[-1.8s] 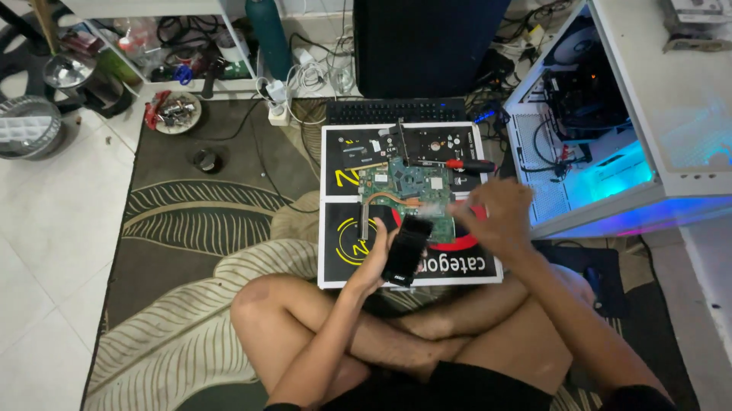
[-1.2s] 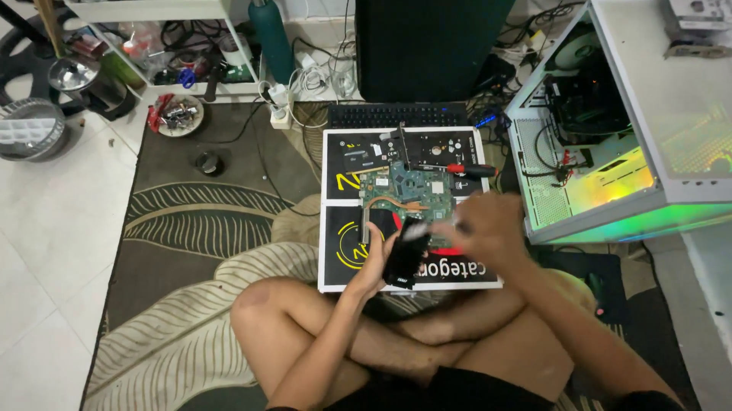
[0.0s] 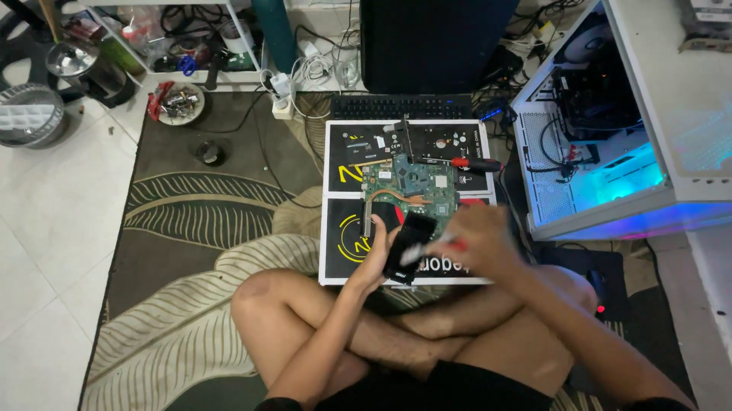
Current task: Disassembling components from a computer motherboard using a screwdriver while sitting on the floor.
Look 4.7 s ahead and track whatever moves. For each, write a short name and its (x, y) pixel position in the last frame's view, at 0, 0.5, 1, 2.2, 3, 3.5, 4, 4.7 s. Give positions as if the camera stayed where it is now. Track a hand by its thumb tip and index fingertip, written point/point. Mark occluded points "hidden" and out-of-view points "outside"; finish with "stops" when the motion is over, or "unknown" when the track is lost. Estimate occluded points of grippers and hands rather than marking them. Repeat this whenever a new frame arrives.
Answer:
red-handled toothbrush: (437, 247) (446, 241) (465, 212) (460, 218) (435, 248) (449, 214) (431, 234) (442, 223)
left hand: (372, 218)/(419, 223) (397, 218)/(419, 227) (396, 214)/(421, 236) (407, 217)/(420, 227) (404, 215)/(421, 228) (408, 214)/(417, 224) (406, 218)/(414, 230) (381, 214)/(418, 217)
right hand: (423, 246)/(450, 236) (431, 242)/(456, 234) (463, 211)/(486, 208) (462, 216)/(474, 218) (424, 256)/(446, 239) (445, 214)/(468, 210) (421, 237)/(446, 229) (432, 226)/(460, 218)

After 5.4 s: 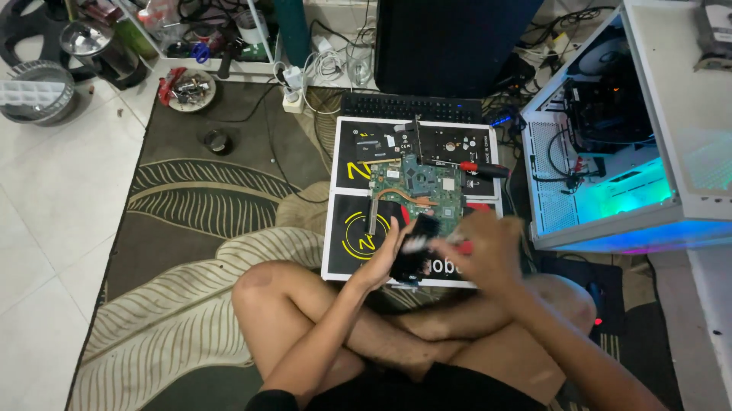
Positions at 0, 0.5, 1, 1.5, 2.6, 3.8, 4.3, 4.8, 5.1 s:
red-handled toothbrush: (439, 243) (442, 246) (442, 240) (443, 240) (432, 265) (442, 249) (438, 250) (423, 284) (427, 274)
left hand: (397, 213)/(427, 214) (413, 224)/(428, 221) (400, 219)/(426, 222) (410, 232)/(422, 213) (410, 223)/(425, 215) (409, 230)/(418, 221) (405, 229)/(415, 219) (403, 222)/(422, 211) (406, 220)/(419, 213)
right hand: (427, 246)/(456, 243) (434, 246)/(460, 244) (435, 243)/(459, 240) (437, 242)/(463, 236) (425, 267)/(446, 257) (430, 250)/(461, 246) (428, 253)/(453, 248) (417, 286)/(439, 273) (421, 276)/(443, 267)

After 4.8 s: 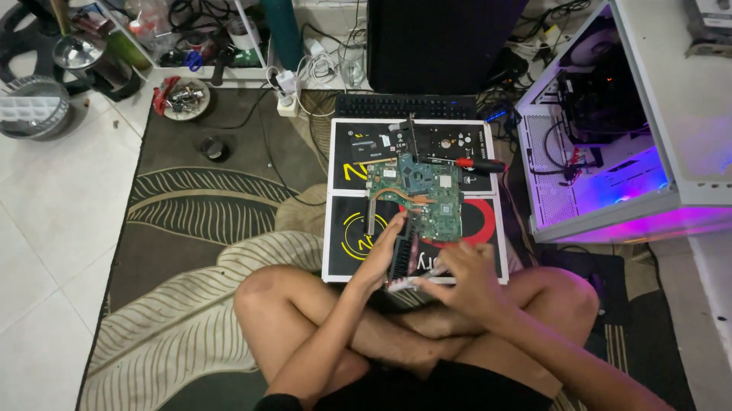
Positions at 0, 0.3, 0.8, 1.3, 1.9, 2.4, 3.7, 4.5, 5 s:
red-handled toothbrush: (422, 281) (426, 271) (423, 275) (439, 241) (441, 231) (422, 265) (445, 235) (439, 242) (446, 230)
right hand: (415, 284)/(437, 270) (419, 273)/(441, 263) (414, 279)/(439, 265) (429, 242)/(454, 242) (438, 232)/(460, 231) (414, 266)/(435, 260) (439, 238)/(464, 232) (432, 245)/(457, 238) (441, 232)/(465, 229)

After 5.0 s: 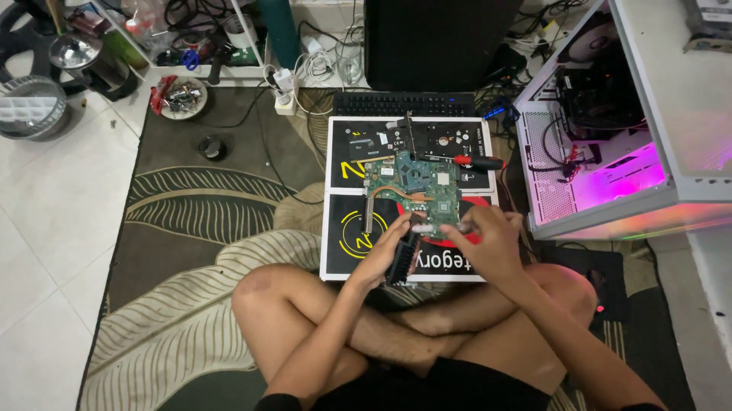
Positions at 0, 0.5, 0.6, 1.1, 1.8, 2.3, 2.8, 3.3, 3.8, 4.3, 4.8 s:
red-handled toothbrush: (445, 229) (435, 237) (445, 224) (435, 241) (440, 240) (435, 246) (421, 265) (421, 263) (429, 247) (435, 237) (419, 258)
left hand: (406, 222)/(421, 213) (408, 225)/(425, 214) (405, 222)/(420, 214) (404, 221)/(418, 213) (402, 220)/(418, 214) (404, 222)/(415, 216) (403, 219)/(413, 213) (408, 221)/(420, 212) (396, 223)/(406, 217) (404, 218)/(417, 213) (400, 220)/(411, 212)
right hand: (440, 232)/(464, 228) (427, 239)/(455, 231) (440, 226)/(464, 222) (428, 241)/(454, 236) (433, 242)/(458, 239) (430, 250)/(449, 246) (413, 267)/(437, 259) (413, 263)/(438, 259) (424, 247)/(446, 245) (430, 237)/(456, 238) (411, 259)/(435, 254)

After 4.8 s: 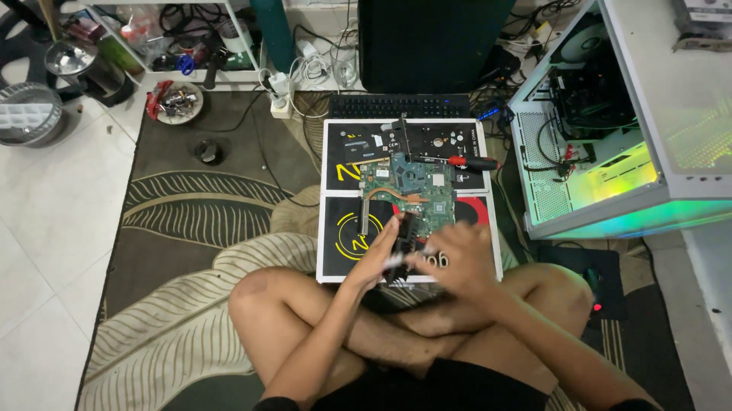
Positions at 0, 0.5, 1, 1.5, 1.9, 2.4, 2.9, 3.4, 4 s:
black finned heatsink: (401, 248) (401, 246) (397, 248) (398, 253) (399, 253) (396, 250) (394, 225) (404, 249) (394, 258)
red-handled toothbrush: (416, 258) (414, 271) (423, 261) (446, 225) (438, 237) (444, 236) (456, 226) (472, 223) (425, 276)
left hand: (396, 220)/(408, 213) (399, 217)/(410, 213) (398, 217)/(408, 211) (399, 221)/(412, 217) (402, 223)/(416, 218) (400, 233)/(400, 222) (413, 237)/(404, 214) (425, 252)/(418, 234) (414, 264)/(410, 243)
right hand: (409, 259)/(432, 254) (406, 274)/(430, 266) (421, 264)/(438, 261) (441, 225)/(461, 228) (432, 237)/(454, 237) (437, 236)/(455, 237) (450, 223)/(466, 230) (477, 224)/(474, 226) (433, 299)/(426, 279)

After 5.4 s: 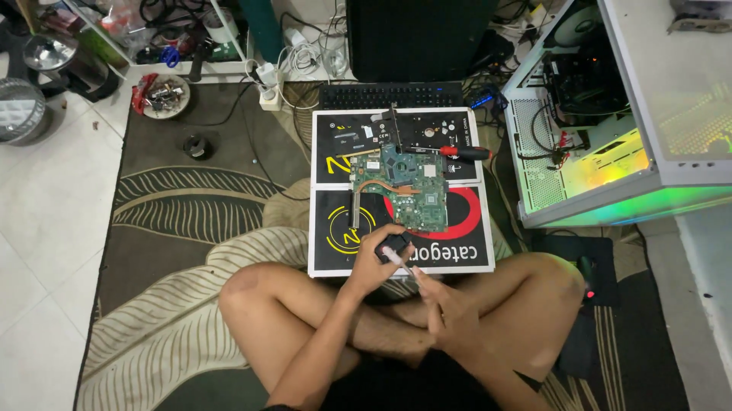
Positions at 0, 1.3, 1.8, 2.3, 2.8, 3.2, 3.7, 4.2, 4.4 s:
black finned heatsink: (392, 248) (399, 252) (393, 243) (393, 235) (391, 236) (390, 233) (387, 239) (393, 244) (396, 248)
red-handled toothbrush: (409, 271) (463, 262) (440, 252) (414, 253) (416, 245) (461, 221) (454, 223) (419, 263) (429, 241)
left hand: (410, 252)/(404, 236) (410, 271)/(408, 234) (411, 269)/(396, 227) (408, 253)/(389, 220) (406, 253)/(389, 219) (406, 252)/(389, 218) (376, 220)/(387, 214) (382, 229)/(394, 217) (389, 233)/(399, 222)
right hand: (429, 299)/(418, 274) (471, 273)/(487, 278) (448, 258)/(459, 255) (418, 267)/(430, 272) (429, 251)/(438, 256) (465, 236)/(466, 239) (462, 238)/(458, 229) (418, 266)/(426, 264) (426, 245)/(436, 246)

